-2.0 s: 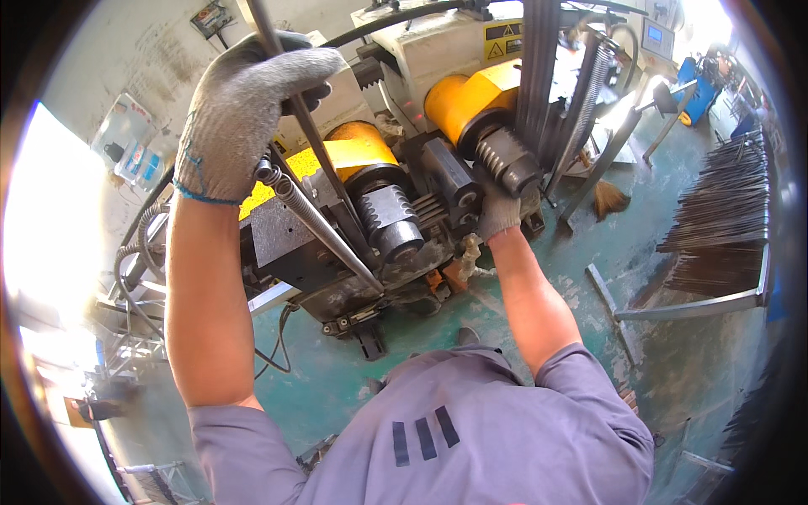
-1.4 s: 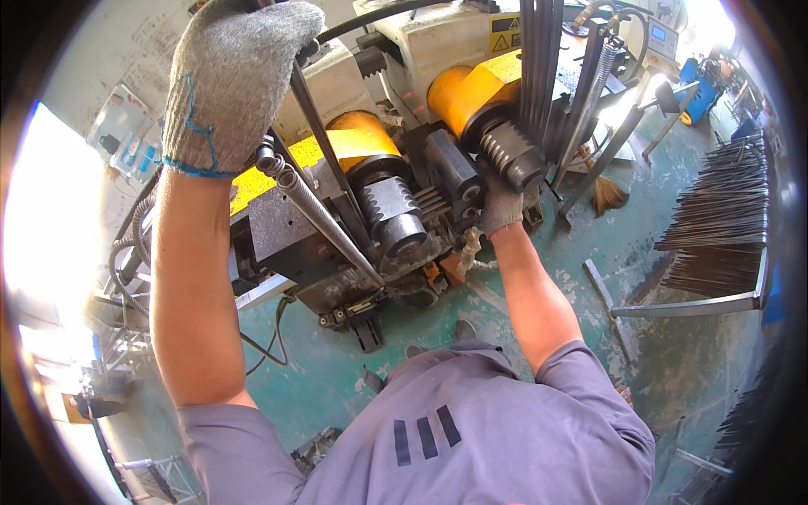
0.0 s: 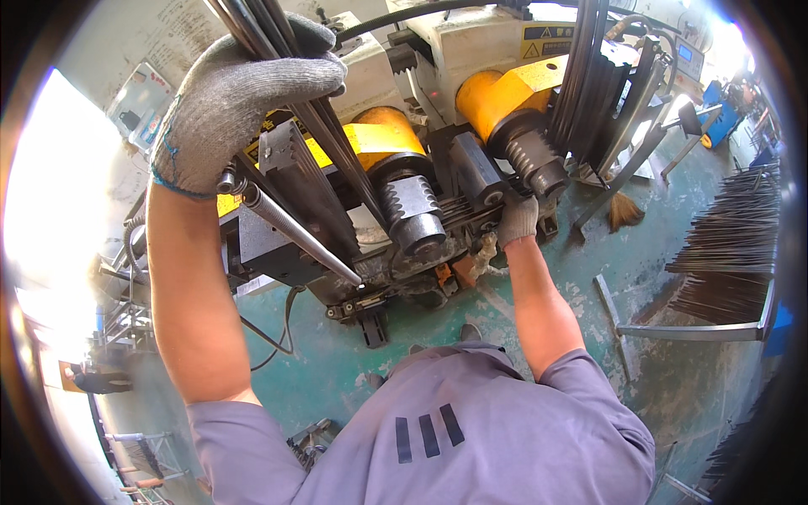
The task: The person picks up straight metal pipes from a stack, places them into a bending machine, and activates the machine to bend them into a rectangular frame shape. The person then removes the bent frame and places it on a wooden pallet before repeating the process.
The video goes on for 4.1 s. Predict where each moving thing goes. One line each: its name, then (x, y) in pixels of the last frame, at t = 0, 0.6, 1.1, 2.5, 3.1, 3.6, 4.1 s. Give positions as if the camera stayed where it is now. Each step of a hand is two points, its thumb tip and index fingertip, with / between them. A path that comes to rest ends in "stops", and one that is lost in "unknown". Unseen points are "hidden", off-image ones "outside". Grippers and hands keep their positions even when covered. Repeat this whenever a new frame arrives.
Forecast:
bundle of metal pipes: (461, 215) (462, 214) (462, 210) (361, 482) (371, 464) (360, 462) (369, 465)
left hand: (347, 67)/(339, 42) (346, 66)/(339, 43) (344, 68)/(336, 47) (248, 500)/(242, 498) outside (377, 502)/(389, 501) (387, 497)/(393, 497)
right hand: (504, 190)/(496, 183) (502, 196)/(492, 190) (499, 189)/(499, 175) (367, 399)/(370, 389) (339, 447)/(341, 442) (330, 448)/(324, 431) (326, 451)/(326, 446)

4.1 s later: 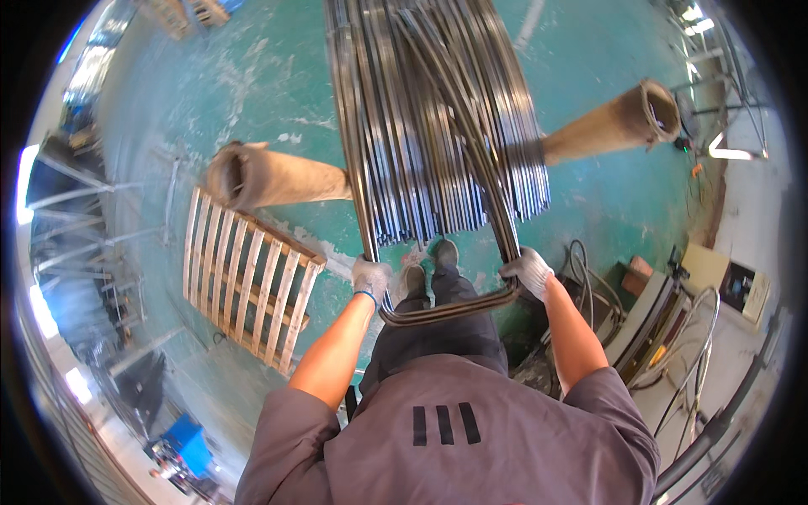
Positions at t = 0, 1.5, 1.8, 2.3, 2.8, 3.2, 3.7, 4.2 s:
bundle of metal pipes: (448, 309) (283, 389) (240, 339) (213, 274) (242, 260) (257, 251) (264, 245) (270, 231)
bundle of U-shaped metal pipes: (448, 306) (206, 453) (160, 387) (157, 304) (210, 281) (233, 267) (246, 254) (257, 236)
left hand: (386, 265)/(380, 261) (220, 351)/(216, 346) (213, 342)/(209, 343) (236, 318)/(236, 321) (286, 302)/(287, 306) (300, 290)/(302, 291) (310, 279)/(313, 280) (316, 281)/(317, 281)
right hand: (502, 268)/(505, 262) (306, 319)/(293, 309) (225, 265)/(219, 257) (204, 241)/(204, 239) (245, 244)/(245, 244) (260, 239)/(262, 240) (278, 225)/(270, 211) (303, 231)/(308, 218)

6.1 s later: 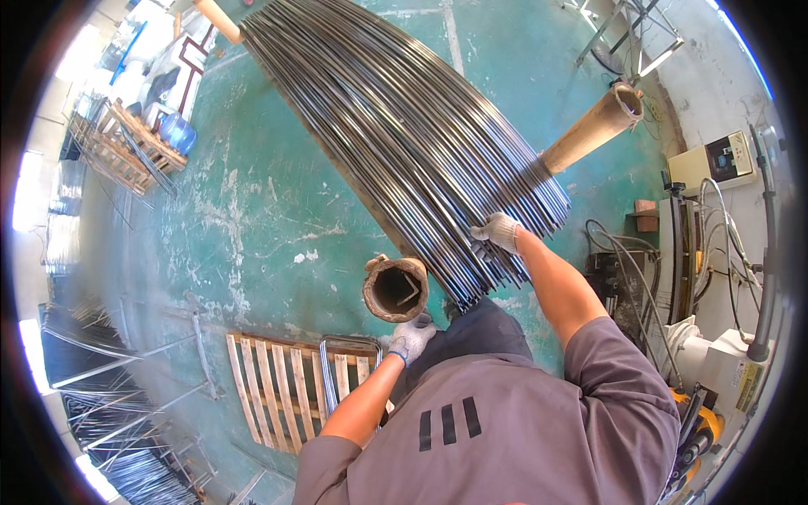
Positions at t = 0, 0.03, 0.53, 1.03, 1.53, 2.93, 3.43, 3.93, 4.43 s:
bundle of metal pipes: (394, 151) (396, 148) (404, 153) (407, 186) (437, 184) (587, 354) (627, 376) (643, 402) (641, 401)
left hand: (433, 326)/(428, 317) (434, 323)/(429, 313) (457, 235)/(470, 244) (486, 236)/(496, 242) (464, 220)/(474, 228) (691, 386)/(691, 381) (728, 306)/(727, 308) (720, 315)/(719, 323) (714, 334)/(712, 340)
right hand: (472, 232)/(475, 236) (473, 230)/(476, 236) (495, 259)/(503, 271) (555, 378)/(569, 378) (555, 348)/(564, 349) (611, 474)/(617, 462) (640, 482)/(637, 481) (668, 446)/(663, 445) (665, 447)/(664, 443)

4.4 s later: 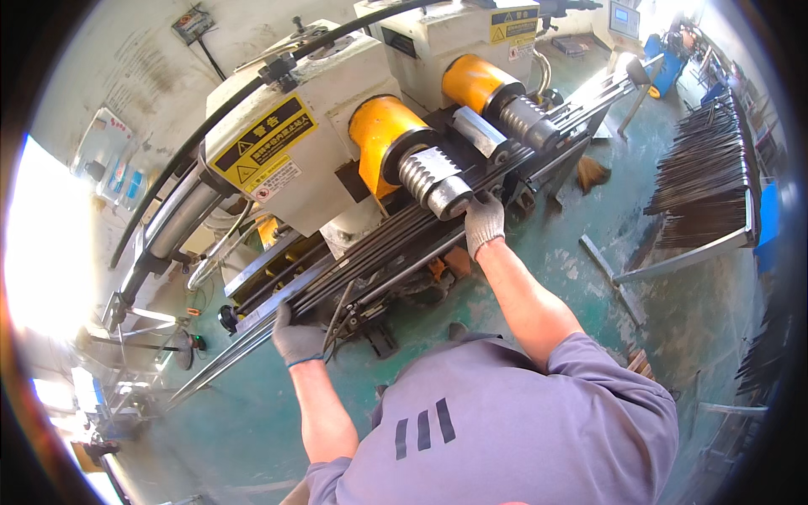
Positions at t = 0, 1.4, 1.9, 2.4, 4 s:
bundle of metal pipes: (436, 212) (429, 221) (393, 241) (383, 250) (477, 243)
left hand: (282, 302)/(289, 289) (297, 300)/(309, 283) (211, 387)/(218, 371) (187, 388)/(189, 382) (312, 361)/(312, 354)
right hand: (464, 192)/(461, 190) (479, 247)/(475, 250) (517, 295)/(517, 303) (503, 327)/(504, 332) (503, 309)/(510, 310)

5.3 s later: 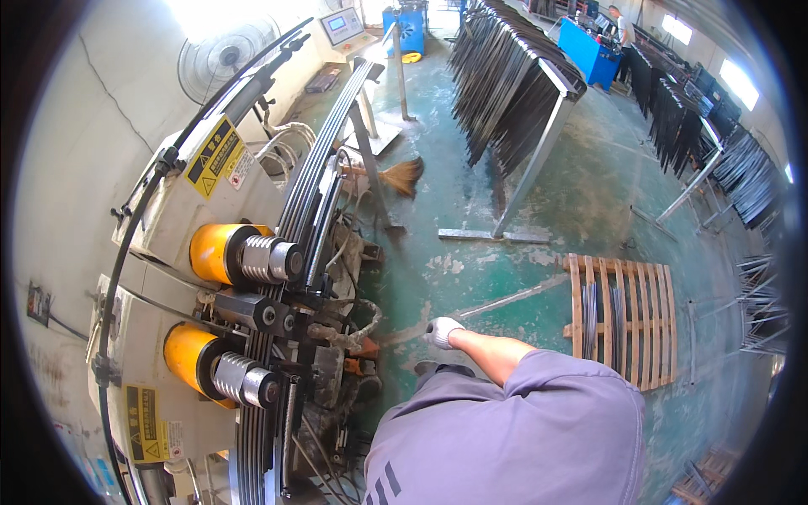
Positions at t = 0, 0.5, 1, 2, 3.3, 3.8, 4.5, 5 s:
bundle of metal pipes: (266, 322) (269, 346) (278, 326) (277, 329) (282, 327) (281, 332) (281, 338) (312, 308)
left hand: (289, 468)/(288, 465) outside unknown
right hand: (427, 338)/(433, 336) (370, 313)/(368, 307) (308, 305)/(305, 298) (270, 275)/(263, 265) (275, 280)/(271, 269) (282, 283)/(276, 280) (295, 292)/(277, 286) (320, 281)/(310, 267)

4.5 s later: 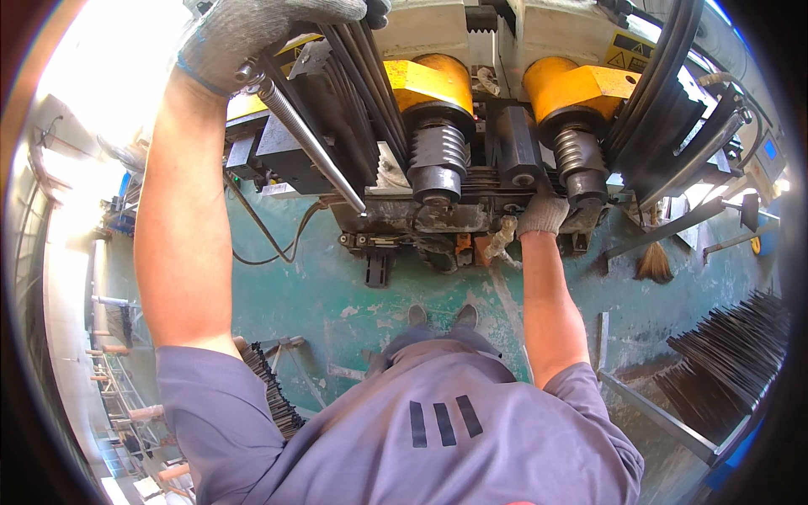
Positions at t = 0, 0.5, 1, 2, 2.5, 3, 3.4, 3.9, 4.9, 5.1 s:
bundle of metal pipes: (489, 184) (517, 223) (337, 342) (302, 383) (288, 387) (288, 387) (288, 387) (288, 387) hidden hidden
bundle of straight metal pipes: hidden hidden hidden hidden (235, 415) (237, 416) (227, 420) (219, 419) (313, 362) (343, 321)
left hand: (376, 8)/outside (303, 74)/(299, 74) (171, 353)/(165, 347) (285, 432)/(285, 436) (298, 433)/(299, 434) (303, 427)/(304, 428) (278, 424)/(280, 424) (233, 401)/(235, 395) (215, 360)/(216, 355) (226, 318)/(231, 308)
right hand: (537, 185)/(537, 164) (558, 215)/(569, 200) (404, 267)/(417, 253) (305, 355)/(309, 348) (273, 402)/(264, 387) (273, 403)/(275, 393) (255, 408)/(262, 408) (285, 386)/(289, 374) (484, 328)/(482, 317) (479, 302)/(480, 295)

